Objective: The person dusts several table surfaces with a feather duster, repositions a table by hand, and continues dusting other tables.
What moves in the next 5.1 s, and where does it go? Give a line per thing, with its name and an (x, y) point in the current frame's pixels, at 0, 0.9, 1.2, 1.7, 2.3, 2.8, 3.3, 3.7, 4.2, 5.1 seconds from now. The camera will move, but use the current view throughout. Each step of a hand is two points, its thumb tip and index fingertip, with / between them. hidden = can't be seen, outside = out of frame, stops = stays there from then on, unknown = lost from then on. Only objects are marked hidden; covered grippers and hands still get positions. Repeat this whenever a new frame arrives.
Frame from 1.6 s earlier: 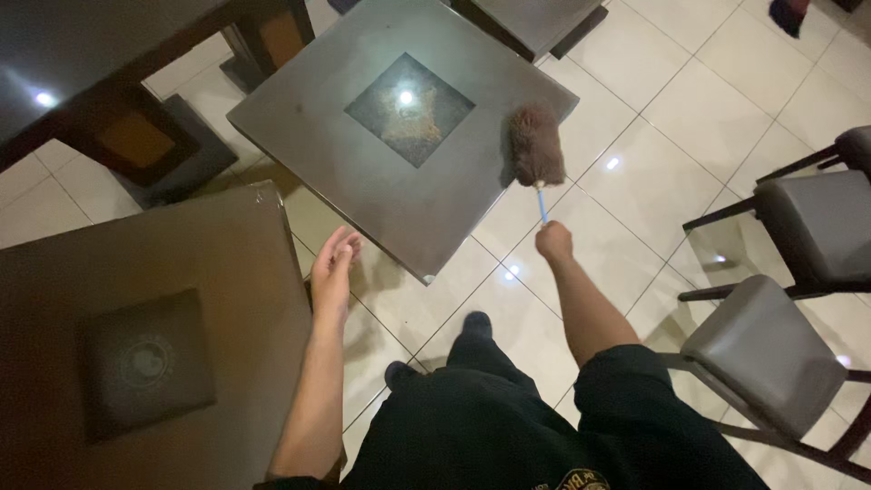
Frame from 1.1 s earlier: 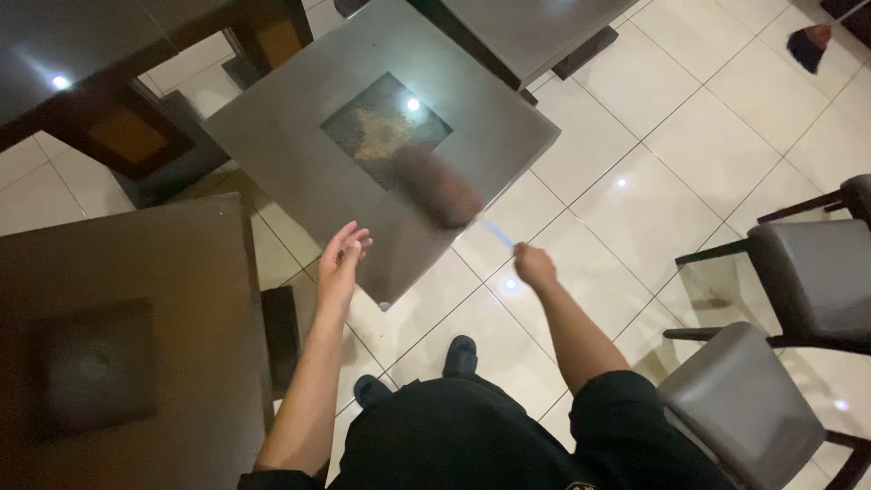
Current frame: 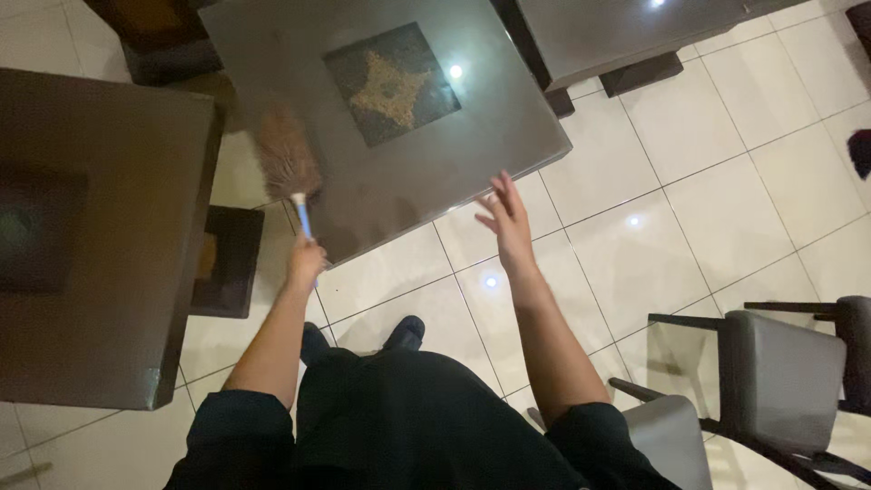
brown feather duster with blue handle: (293, 177) (400, 216) (290, 174) (265, 129) (330, 125) (389, 204) (251, 37) (427, 184) (373, 46) (383, 105)
left hand: (313, 241)/(315, 231) (333, 269)/(342, 253) (275, 238)/(276, 223) (248, 189)/(254, 176) (267, 169)/(275, 156) (315, 205)/(327, 200) (250, 110)/(251, 99) (353, 180)/(366, 180) (354, 103)/(358, 91) (339, 153)/(338, 157)
right hand: (491, 198)/(502, 174) (489, 197)/(500, 158) (478, 197)/(497, 163) (432, 185)/(453, 156) (384, 203)/(412, 181) (376, 202)/(389, 180) (407, 170)/(417, 154) (441, 162)/(448, 145) (478, 168)/(483, 153) (459, 197)/(465, 184)

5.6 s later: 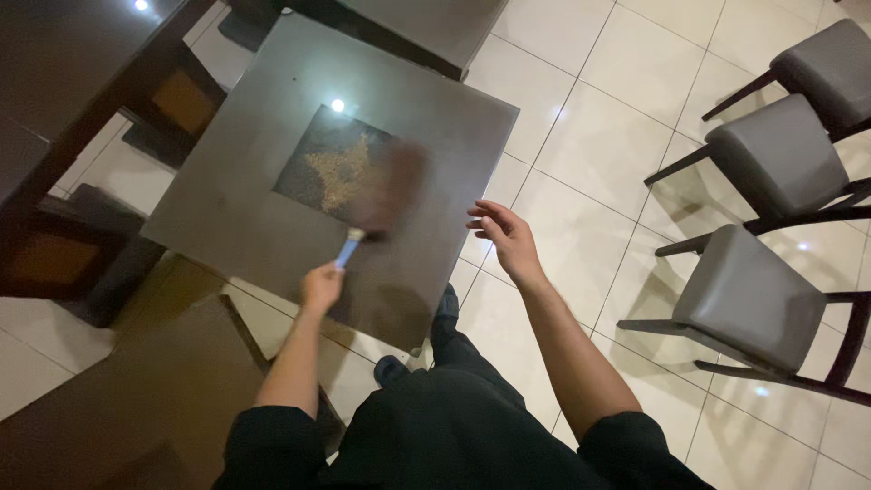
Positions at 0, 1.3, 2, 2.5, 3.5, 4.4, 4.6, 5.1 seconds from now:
brown feather duster with blue handle: (373, 211) (424, 270) (445, 284) (376, 326) (247, 272) (452, 352) (487, 255) (504, 222)
left hand: (340, 269)/(337, 263) (388, 331)/(389, 312) (418, 363)/(415, 340) (380, 373)/(372, 354) (240, 286)/(219, 287) (408, 343)/(414, 342) (439, 267)/(449, 262) (473, 259)/(475, 250)
right hand: (485, 218)/(477, 202) (490, 248)/(478, 214) (547, 244)/(528, 220) (543, 251)/(522, 235) (504, 255)/(490, 234) (511, 262)/(500, 238) (542, 265)/(529, 239) (555, 269)/(541, 255)

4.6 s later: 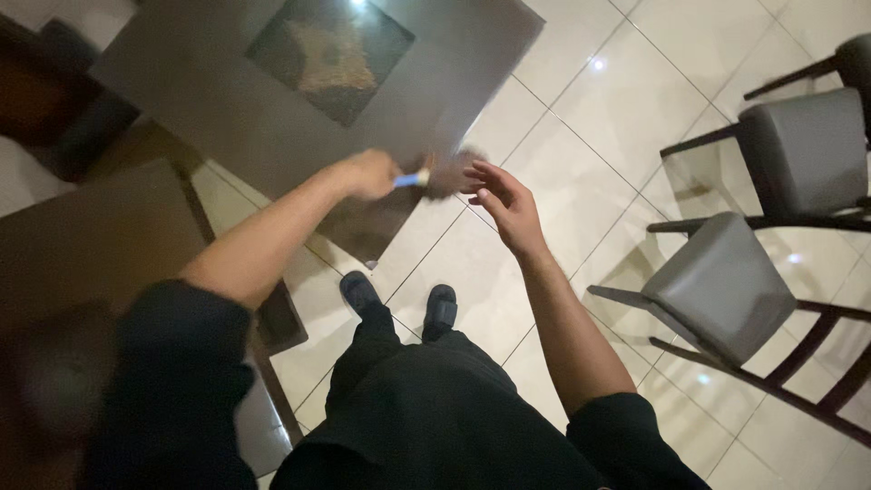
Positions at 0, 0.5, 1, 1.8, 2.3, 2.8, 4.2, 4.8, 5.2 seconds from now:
brown feather duster with blue handle: (435, 177) (461, 147) (441, 131) (386, 92) (345, 5) stops
square table with gold star inlay: (331, 52) (331, 52) (331, 52) (331, 52) (331, 52) (347, 30) (340, 6) outside outside
left hand: (389, 182)/(401, 180) (427, 183)/(433, 176) (442, 212)/(429, 181) (356, 223)/(328, 203) (343, 218)/(309, 191) (370, 212)/(310, 211) (331, 183)/(318, 192) (323, 168)/(306, 180) (335, 152)/(285, 150)
right hand: (480, 192)/(476, 165) (501, 207)/(493, 192) (441, 183)/(435, 179) (426, 161)/(420, 131) (424, 156)/(435, 112) (415, 195)/(446, 183) (382, 169)/(420, 165) (372, 151)/(411, 148) (399, 146)/(435, 135)

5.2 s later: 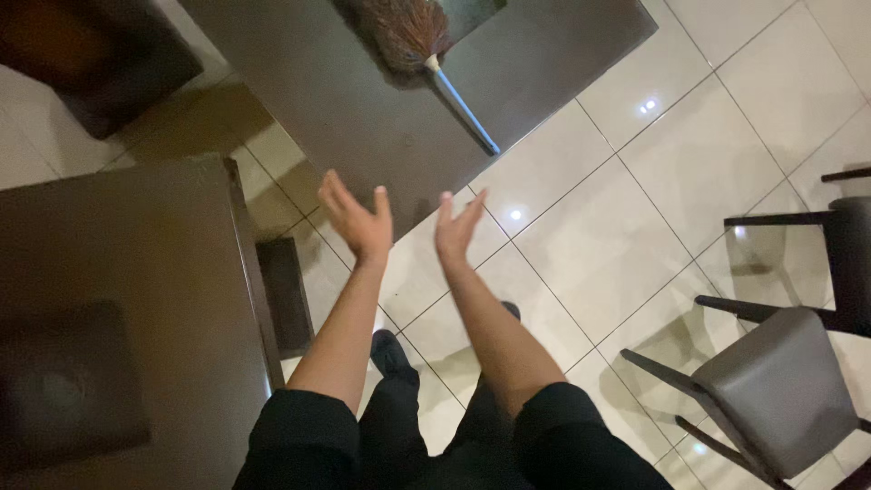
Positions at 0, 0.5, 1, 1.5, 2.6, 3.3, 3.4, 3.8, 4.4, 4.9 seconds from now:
square table with gold star inlay: (415, 14) (424, 17) (439, 12) (437, 5) outside (433, 10) stops
left hand: (376, 192)/(323, 180) (476, 173)/(445, 138) (495, 178)/(457, 131) (491, 169)/(455, 121) (485, 158)/(448, 117) (474, 153)/(447, 112) (468, 157)/(442, 121) (429, 217)/(395, 193) (445, 272)/(411, 245) (469, 311)/(441, 284)
right hand: (445, 193)/(485, 187) (492, 130)/(495, 95) (490, 131)/(484, 102) (489, 123)/(481, 92) (483, 116)/(474, 82) (477, 108)/(473, 73) (479, 101)/(476, 71) (456, 161)/(455, 131) (493, 242)/(496, 204) (532, 271)/(535, 232)

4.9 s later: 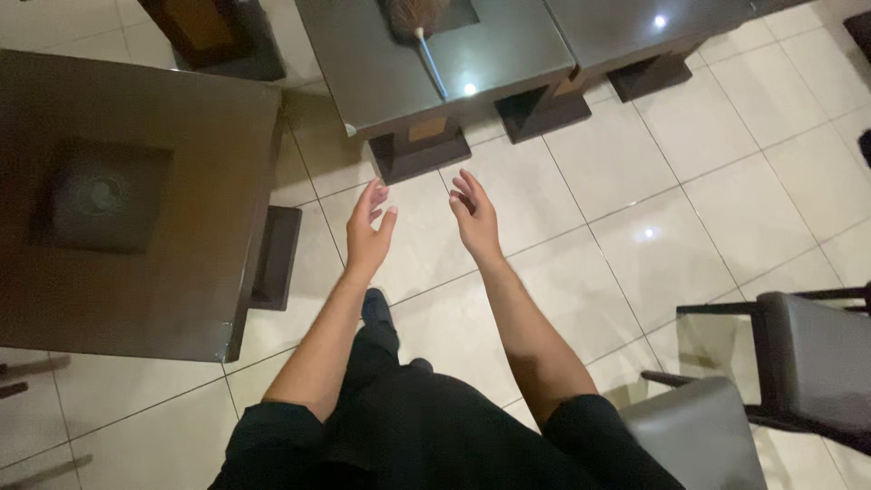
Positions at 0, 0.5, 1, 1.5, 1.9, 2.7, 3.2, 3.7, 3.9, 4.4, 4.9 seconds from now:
brown feather duster with blue handle: (415, 23) (415, 23) (420, 33) (423, 63) (409, 125) (384, 207) (226, 291) (300, 228) (238, 251) (275, 190) (98, 309)
left hand: (393, 210)/(376, 179) (377, 186)/(366, 156) (381, 156)/(378, 137) (383, 147)/(381, 131) (382, 168)/(381, 147) (316, 281)/(312, 258) (147, 352)/(138, 327) (106, 386)/(95, 363) (109, 380)/(101, 358) (11, 360)/(5, 338) outside
right hand: (453, 198)/(463, 169) (437, 160)/(448, 136) (437, 122)/(448, 103) (441, 148)/(441, 135) (432, 188)/(435, 187) (408, 274)/(405, 270) (302, 325)/(298, 321) (335, 290)/(335, 280) (301, 320)/(300, 308) (301, 255)/(302, 261) (206, 320)/(216, 320)

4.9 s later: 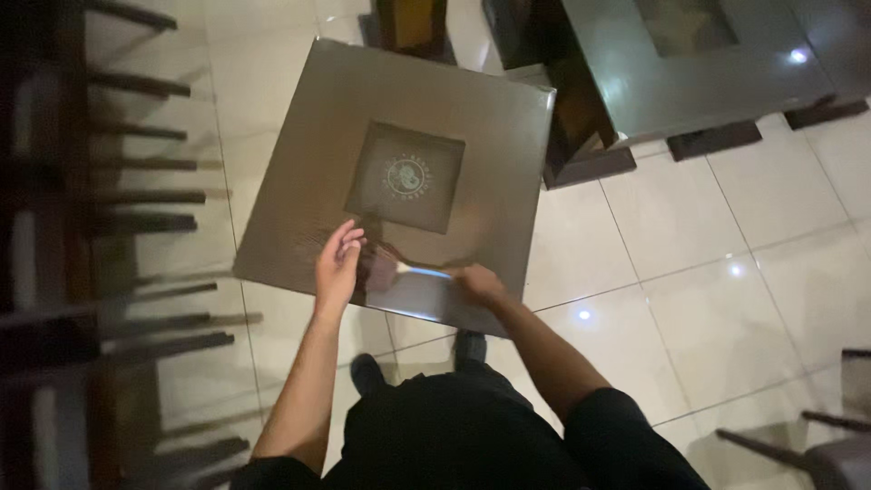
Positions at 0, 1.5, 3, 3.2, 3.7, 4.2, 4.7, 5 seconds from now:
brown feather duster with blue handle: (376, 263) (437, 281) (488, 256) (387, 277) (508, 247) (469, 214) (367, 233) (488, 190)
left hand: (354, 244)/(352, 222) (405, 295)/(405, 273) (346, 305)/(347, 285) (342, 300)/(345, 281) (323, 295)/(325, 277) (309, 275)/(309, 257) (346, 223)/(348, 206) (350, 194)/(354, 177)
right hand: (454, 280)/(456, 282) (496, 330)/(492, 320) (496, 328)/(495, 315) (447, 335)/(440, 316) (504, 311)/(507, 290) (493, 283)/(495, 273) (436, 273)/(429, 269) (509, 259)/(509, 245)

